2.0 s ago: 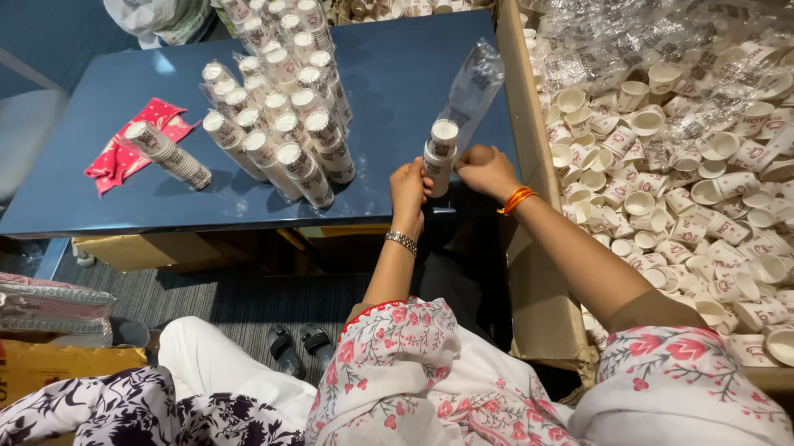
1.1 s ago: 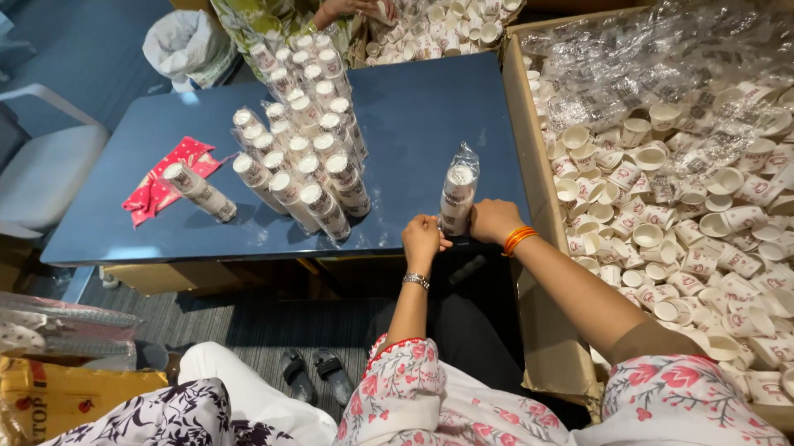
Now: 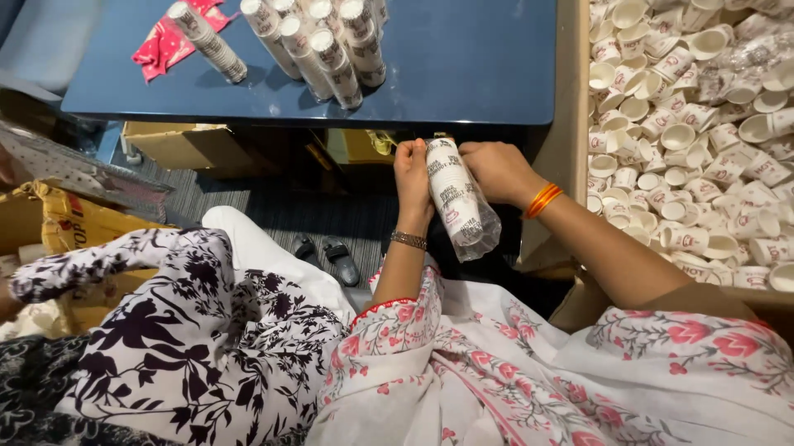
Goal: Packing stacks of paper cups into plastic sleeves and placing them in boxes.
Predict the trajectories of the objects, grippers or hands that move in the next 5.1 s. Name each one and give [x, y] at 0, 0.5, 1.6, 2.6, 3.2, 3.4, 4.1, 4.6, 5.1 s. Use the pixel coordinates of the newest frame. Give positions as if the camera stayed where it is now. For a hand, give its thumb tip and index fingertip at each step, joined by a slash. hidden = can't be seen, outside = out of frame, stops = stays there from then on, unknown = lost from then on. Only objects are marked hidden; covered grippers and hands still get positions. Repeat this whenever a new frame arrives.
sleeved stack of paper cups: [455, 193] [488, 233] [492, 194] [396, 57] [358, 47] stops
left hand: [419, 141]/[426, 149] [455, 150]/[461, 160] [475, 141]/[468, 144] [395, 162]/[385, 152] [554, 186]/[574, 158] [637, 209]/[650, 193] [697, 173]/[702, 157] [704, 163]/[762, 113] [755, 171]/[758, 119]
right hand: [456, 180]/[461, 170] [482, 169]/[479, 162] [465, 160]/[476, 135] [393, 90]/[401, 65] [432, 204]/[445, 192] [542, 201]/[541, 193] [647, 222]/[656, 206] [735, 153]/[733, 135] outside/[793, 110]

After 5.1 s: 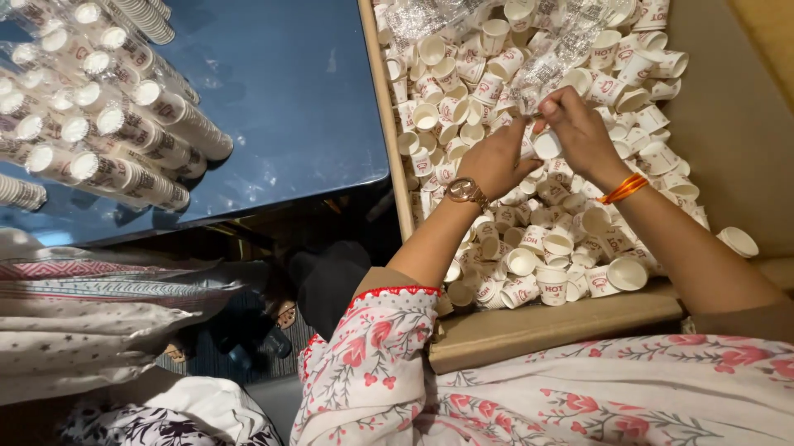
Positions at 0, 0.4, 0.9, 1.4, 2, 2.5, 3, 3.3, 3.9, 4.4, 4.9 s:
stack of paper cups: [531, 141] [519, 140] [511, 133] [510, 128] [480, 117] [537, 120] [546, 128] [545, 151] [518, 127] [504, 115] [513, 117]
left hand: [540, 164]/[525, 119] [532, 154]/[510, 113] [512, 149]/[497, 114] [500, 136]/[499, 102] [487, 131]/[496, 98] [492, 141]/[495, 107] [548, 163]/[540, 87] [556, 185]/[564, 116] [532, 139]/[518, 95] [515, 129]/[496, 86] [520, 139]/[512, 85]
right hand: [544, 103]/[547, 105] [526, 120]/[520, 108] [492, 236]/[475, 208] [473, 239]/[459, 224] [447, 214]/[437, 199] [557, 115]/[544, 118] [559, 127]/[545, 133] [549, 150]/[538, 162] [544, 103]/[527, 120] [514, 181]/[511, 180] [537, 112]/[540, 104]

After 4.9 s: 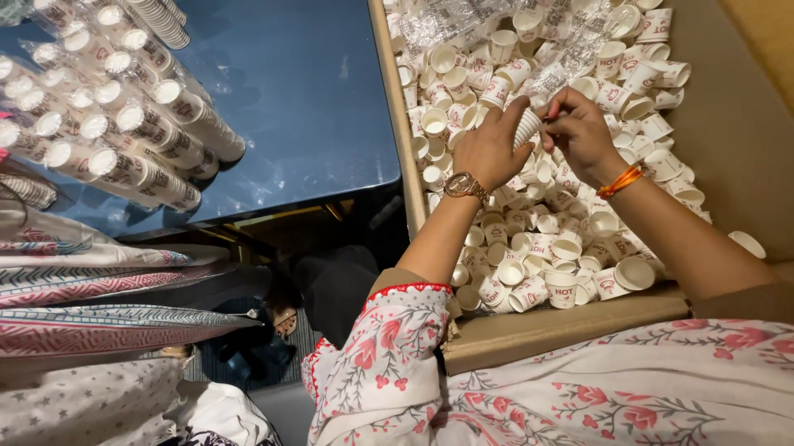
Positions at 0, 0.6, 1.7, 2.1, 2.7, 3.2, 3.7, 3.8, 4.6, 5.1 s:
stack of paper cups: [525, 128] [521, 129] [506, 126] [507, 126] [533, 149] [508, 135] [509, 128] [502, 138] [506, 132] [498, 127]
left hand: [531, 150]/[524, 96] [526, 151]/[516, 101] [532, 134]/[491, 104] [537, 132]/[494, 110] [543, 167]/[548, 107] [520, 149]/[508, 105] [514, 151]/[498, 92] [510, 154]/[508, 92] [516, 149]/[500, 101] [511, 139]/[490, 90]
right hand: [548, 123]/[552, 115] [544, 250]/[525, 223] [530, 155]/[527, 152] [516, 231]/[511, 225] [537, 142]/[528, 132] [522, 242]/[497, 230] [531, 100]/[519, 99] [511, 114]/[505, 105] [484, 205]/[479, 204] [516, 100]/[503, 106]

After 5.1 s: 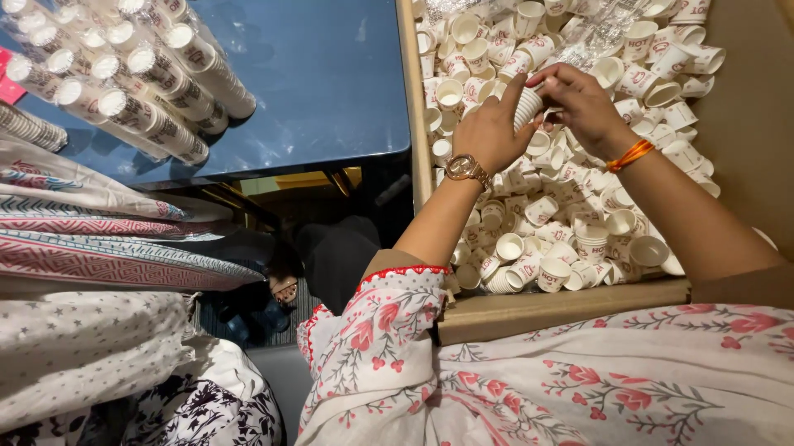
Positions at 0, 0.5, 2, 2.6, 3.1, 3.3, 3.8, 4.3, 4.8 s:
stack of paper cups: [526, 108] [527, 108] [532, 115] [533, 104] [537, 110] [539, 122] [539, 105] stops
left hand: [538, 122]/[522, 67] [533, 127]/[520, 73] [529, 139]/[536, 85] [527, 134]/[526, 66] [530, 137]/[537, 77] [536, 145]/[540, 84] [533, 135]/[538, 71] [529, 133]/[528, 69] [530, 134]/[533, 59]
right hand: [548, 80]/[534, 86] [541, 222]/[540, 213] [550, 199]/[542, 175] [567, 82]/[562, 94] [576, 61]/[567, 74] [540, 77]/[512, 98] [478, 259]/[462, 223] [514, 216]/[506, 201] [551, 95]/[547, 90]

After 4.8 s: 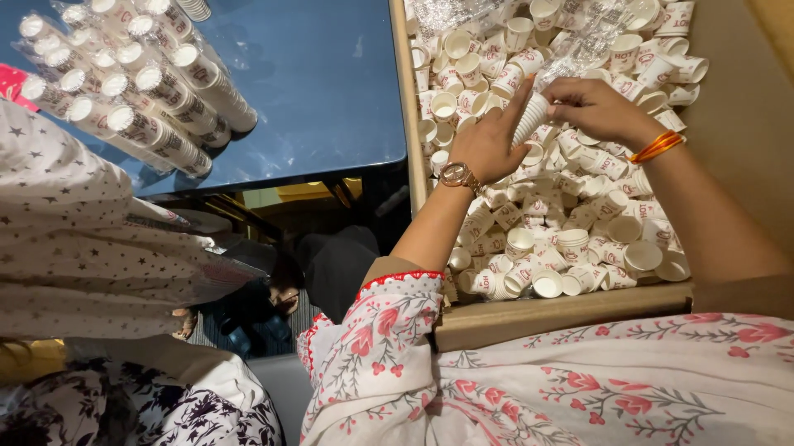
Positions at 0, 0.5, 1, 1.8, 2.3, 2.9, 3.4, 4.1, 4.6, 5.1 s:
stack of paper cups: [531, 118] [532, 105] [519, 108] [520, 110] [530, 104] [537, 124] [537, 122] [518, 127] [507, 83] [503, 70]
left hand: [527, 148]/[528, 77] [528, 139]/[515, 66] [521, 136]/[509, 74] [523, 140]/[511, 77] [522, 144]/[518, 79] [518, 160]/[543, 96] [519, 154]/[540, 92] [526, 150]/[512, 105] [509, 119]/[495, 81] [521, 115]/[493, 75]
right hand: [547, 111]/[543, 106] [553, 88]/[552, 59] [518, 145]/[510, 145] [578, 74]/[585, 51] [569, 68]/[558, 58] [574, 71]/[570, 69] [554, 93]/[536, 93] [527, 146]/[508, 100] [515, 146]/[506, 130] [519, 157]/[509, 138]

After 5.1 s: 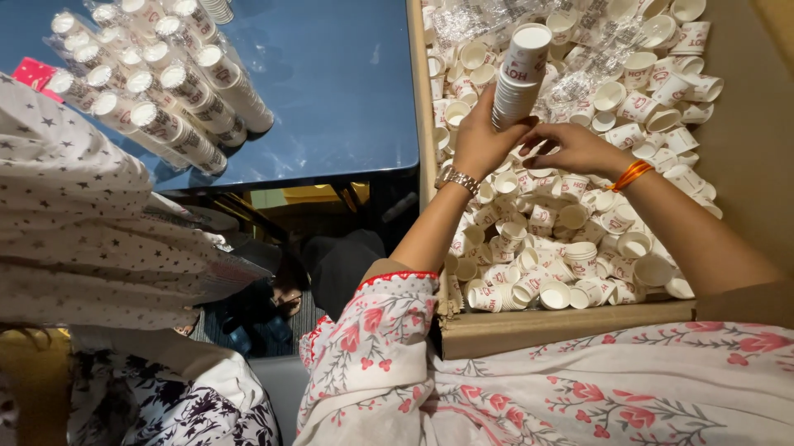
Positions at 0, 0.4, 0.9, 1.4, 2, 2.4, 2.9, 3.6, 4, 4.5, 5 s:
stack of paper cups: [519, 78] [358, 100] [334, 130] stops
clear plastic sleeve: [578, 82] [578, 82] [571, 75] [393, 174] [359, 172] [388, 212] [413, 238] [407, 155] [352, 182] [382, 166] [374, 162]
left hand: [534, 123]/[507, 82] [389, 124]/[354, 103] [373, 139]/[314, 123] [394, 158]/[372, 122] [303, 140]/[302, 143] [375, 170]/[381, 165] [408, 193]/[410, 177] [400, 188]/[408, 180] [394, 195]/[397, 191] [359, 197]/[359, 196] [317, 131]/[321, 116]
right hand: [530, 164]/[521, 145] [576, 151]/[560, 136] [569, 117]/[556, 91] [407, 137]/[408, 117] [403, 185]/[409, 189] [421, 179]/[417, 174] [414, 179]/[410, 162] [413, 185]/[410, 160] [407, 189]/[409, 174] [402, 192]/[412, 184] [351, 120]/[340, 105]

